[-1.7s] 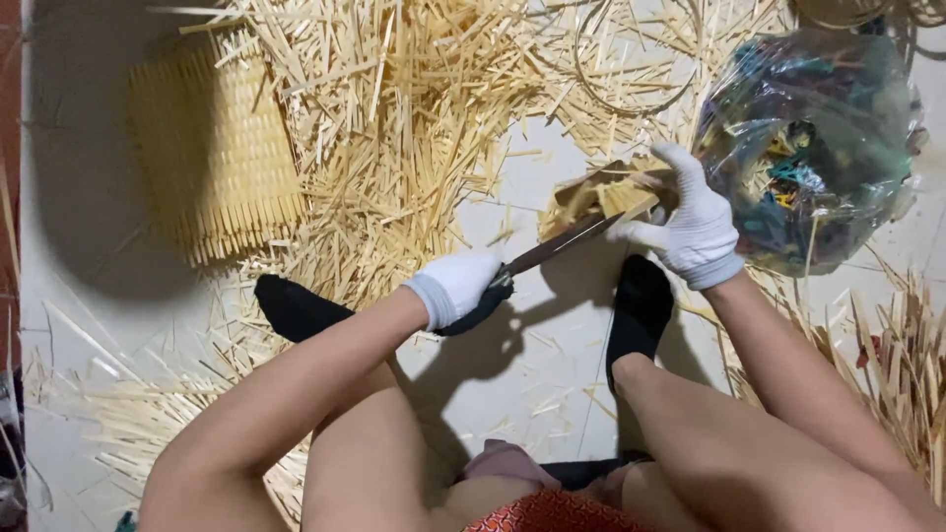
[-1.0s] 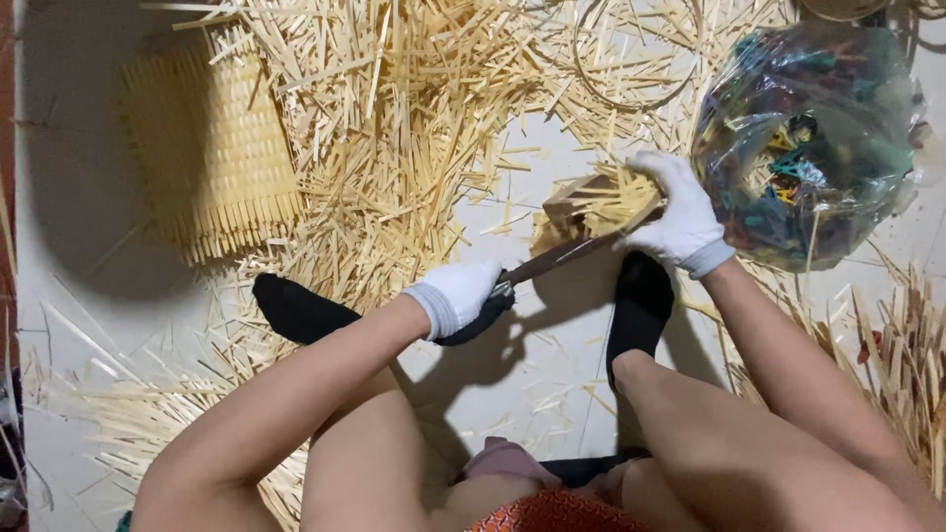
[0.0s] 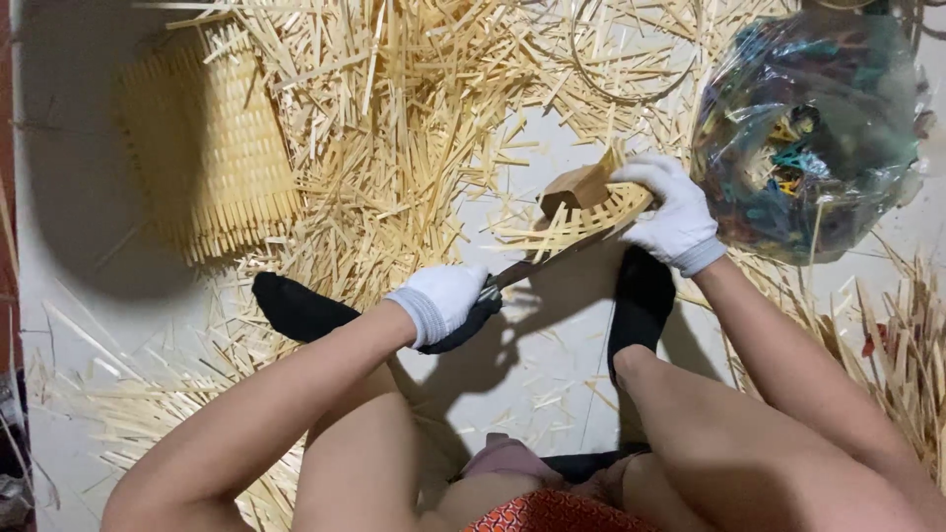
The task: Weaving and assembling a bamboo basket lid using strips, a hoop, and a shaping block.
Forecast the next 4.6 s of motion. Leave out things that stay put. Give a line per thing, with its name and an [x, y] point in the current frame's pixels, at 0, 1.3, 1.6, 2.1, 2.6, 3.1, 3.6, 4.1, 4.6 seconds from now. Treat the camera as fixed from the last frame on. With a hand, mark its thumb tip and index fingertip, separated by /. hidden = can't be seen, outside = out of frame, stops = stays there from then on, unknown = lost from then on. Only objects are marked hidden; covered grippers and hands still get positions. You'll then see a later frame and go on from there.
black scissors: [500, 281] [507, 275] [512, 268] [488, 263] [497, 278] [493, 272] [496, 278] stops
round wooden shaping block with square handle: [582, 198] [587, 200] [563, 212] [560, 205] [577, 200] [569, 204] [577, 200] stops
left hand: [493, 301]/[476, 291] [502, 299]/[486, 286] [511, 291]/[491, 278] [487, 285]/[469, 272] [489, 300]/[474, 292] [483, 298]/[466, 286] [486, 302]/[473, 295] stops
right hand: [606, 227]/[623, 169] [607, 244]/[632, 171] [596, 238]/[630, 164] [596, 226]/[616, 169] [602, 237]/[618, 183] [603, 230]/[620, 175] [602, 235]/[611, 194] [595, 233]/[623, 174] [613, 224]/[623, 185]

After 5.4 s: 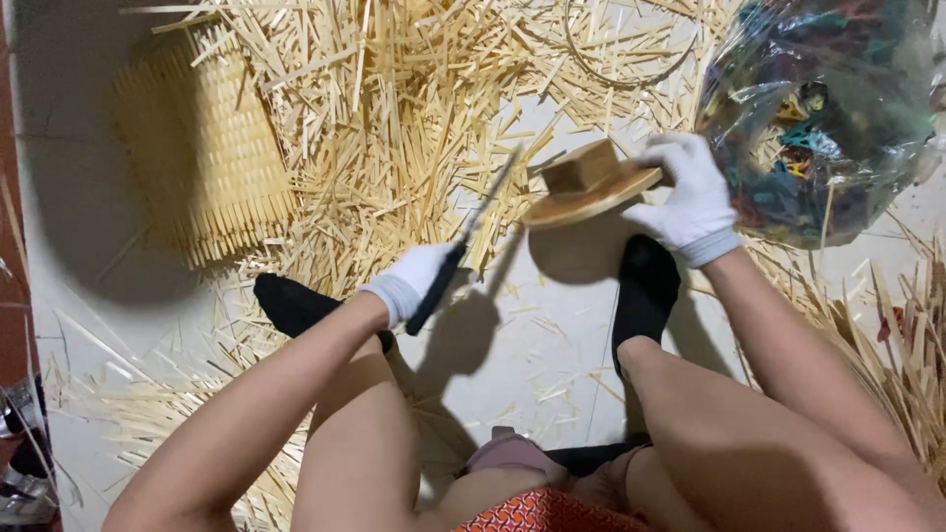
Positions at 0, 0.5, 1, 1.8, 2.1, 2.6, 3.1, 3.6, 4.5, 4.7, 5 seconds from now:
black scissors: [463, 241] [445, 320] [372, 128] [364, 193] stops
round wooden shaping block with square handle: [590, 185] [625, 173] [608, 186] [589, 245] [589, 245] [575, 280] [566, 262] [563, 246] [580, 242] [572, 246] [551, 221]
round woven bamboo lid: [600, 205] [628, 191] [599, 235] hidden hidden hidden hidden hidden hidden hidden [572, 277]
left hand: [473, 279]/[457, 283] [434, 327]/[428, 309] [371, 161]/[355, 164] [414, 301]/[410, 280] [422, 354]/[419, 340] [532, 309]/[533, 304] [521, 218]/[514, 215] [533, 195]/[524, 200] [578, 295]/[604, 239] [573, 285]/[593, 262] [552, 243]/[567, 222]
right hand: [616, 213]/[636, 162] [653, 197]/[676, 154] [625, 244]/[655, 213] [719, 265]/[724, 251] [779, 365]/[772, 347] [627, 296]/[627, 282] [579, 208]/[582, 204] [578, 195]/[583, 195] [576, 192]/[578, 194] [570, 203]/[575, 201] [580, 212]/[581, 207]

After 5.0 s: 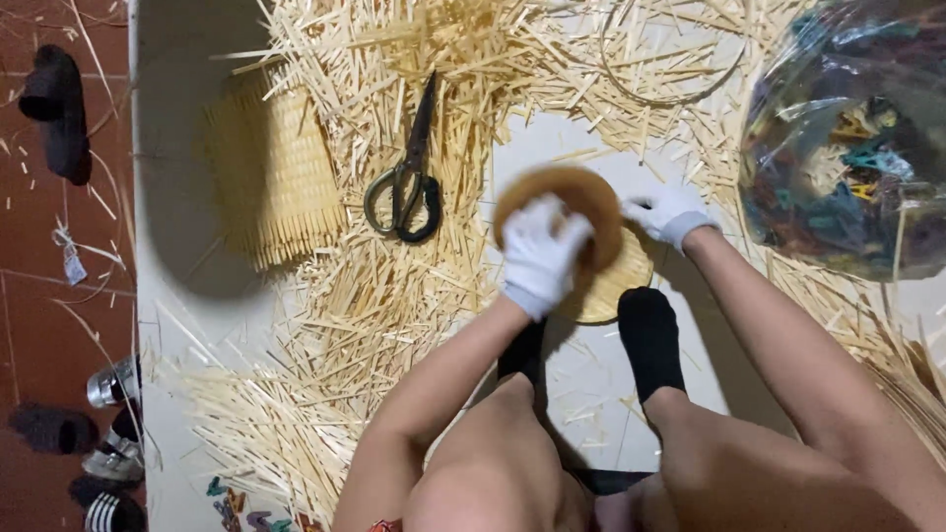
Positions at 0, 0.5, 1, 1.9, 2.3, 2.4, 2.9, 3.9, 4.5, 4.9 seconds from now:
round wooden shaping block with square handle: [557, 225] [425, 152] stops
round woven bamboo lid: [609, 281] [580, 269] [571, 254] [575, 243] [571, 269] [569, 267] [565, 267] [567, 251] [589, 254] [589, 255]
left hand: [567, 246]/[579, 225] [543, 215]/[541, 209] [539, 198]/[534, 197] [540, 203]/[540, 200] [544, 220]/[540, 219] [544, 216]/[538, 216] [540, 215]/[534, 213] [528, 207]/[525, 205] [561, 202]/[554, 201] [555, 216]/[547, 208]
right hand: [618, 215]/[623, 208] [589, 213]/[588, 209] [607, 204]/[607, 194] [621, 218]/[626, 214] [566, 212]/[571, 208] [568, 212]/[574, 207] [590, 214]/[598, 212] [572, 194]/[579, 184] [902, 312]/[923, 309] [914, 317]/[923, 314]

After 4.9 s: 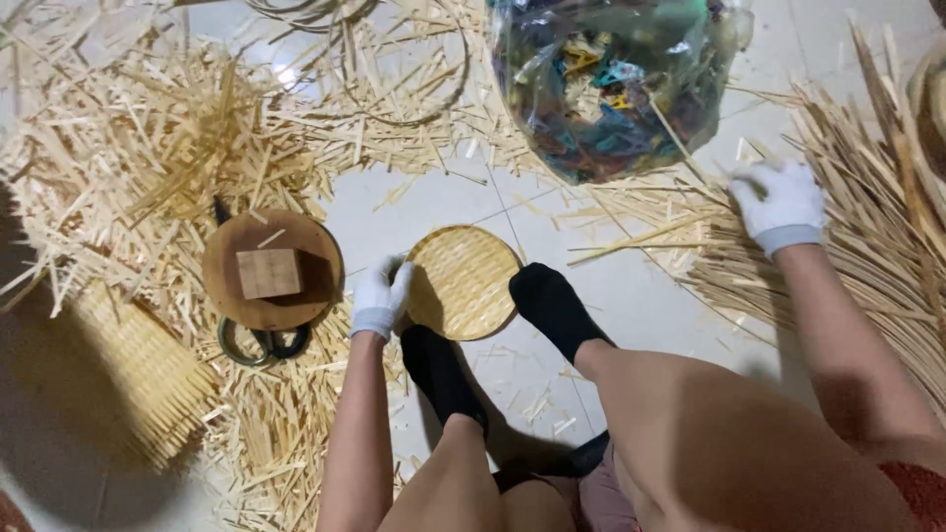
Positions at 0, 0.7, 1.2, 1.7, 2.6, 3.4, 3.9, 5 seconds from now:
round woven bamboo lid: [461, 281] [445, 295] [449, 295] [450, 290] [460, 289] stops
long thin bamboo strip: [692, 160] [481, 183] [484, 181] [481, 197] [522, 246] [528, 247] [520, 251] [488, 236]
left hand: [410, 267]/[404, 261] [394, 286]/[389, 279] [398, 291]/[390, 276] [408, 270]/[400, 269] [408, 267]/[408, 256] stops
right hand: [728, 187]/[733, 181] [421, 249]/[413, 247] [418, 254]/[414, 249] [430, 244]/[434, 225] [484, 195]/[483, 187] [584, 76]/[580, 57] [547, 81]/[547, 56] [437, 226]/[426, 195]

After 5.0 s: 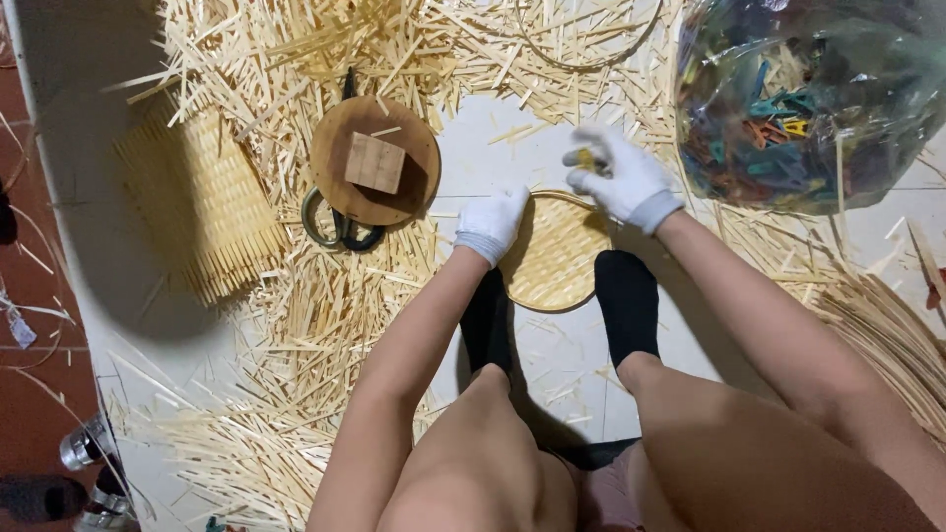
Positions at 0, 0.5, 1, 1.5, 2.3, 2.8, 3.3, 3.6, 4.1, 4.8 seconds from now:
round woven bamboo lid: [554, 251] [547, 250] [550, 251] [567, 235] [555, 248] [553, 248] [555, 240] [543, 239] stops
long thin bamboo strip: [606, 210] [651, 224] [658, 226] [616, 126] [549, 189] [539, 192] [542, 185] [541, 181] [540, 187] [541, 188]
yellow clothespin: [585, 157] [542, 190] [545, 190] [508, 248] [513, 288] [514, 298] [535, 302] stops
left hand: [508, 214]/[517, 197] [514, 211]/[518, 198] [511, 211]/[517, 198] [493, 214]/[493, 212] [504, 254]/[495, 250] [509, 209]/[502, 214] [502, 226]/[506, 206] [491, 227]/[485, 215] [505, 207]/[508, 196] [511, 200]/[514, 194]
right hand: [573, 181]/[574, 144] [550, 195]/[550, 174] [565, 208]/[573, 171] [537, 182]/[539, 182] [566, 194]/[561, 180] [553, 204]/[559, 192] [559, 189]/[567, 176] [571, 196]/[570, 175] [584, 205]/[565, 182] [576, 202]/[561, 186]

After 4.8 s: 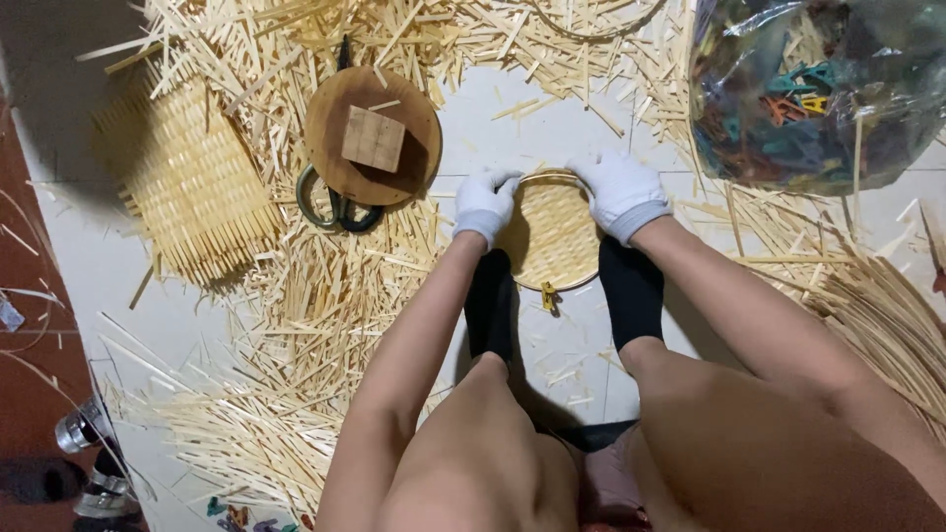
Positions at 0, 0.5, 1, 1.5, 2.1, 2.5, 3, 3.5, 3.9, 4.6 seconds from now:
yellow clothespin: [548, 296] [548, 296] [548, 296] [621, 240] hidden hidden hidden hidden hidden hidden
left hand: [518, 184]/[521, 177] [530, 181]/[541, 165] [552, 164]/[554, 160] [502, 209]/[495, 206] [509, 178]/[500, 179] [514, 183]/[529, 159] [562, 160]/[557, 157] [508, 213]/[500, 205] [517, 201]/[515, 183] [511, 197]/[519, 181]
right hand: [587, 187]/[572, 169] [578, 181]/[577, 168] [577, 179]/[581, 162] [581, 145]/[592, 136] [578, 166]/[570, 152] [577, 164]/[566, 153] [582, 169]/[600, 155] [560, 171]/[570, 166] [568, 172]/[563, 161] [573, 177]/[571, 169]

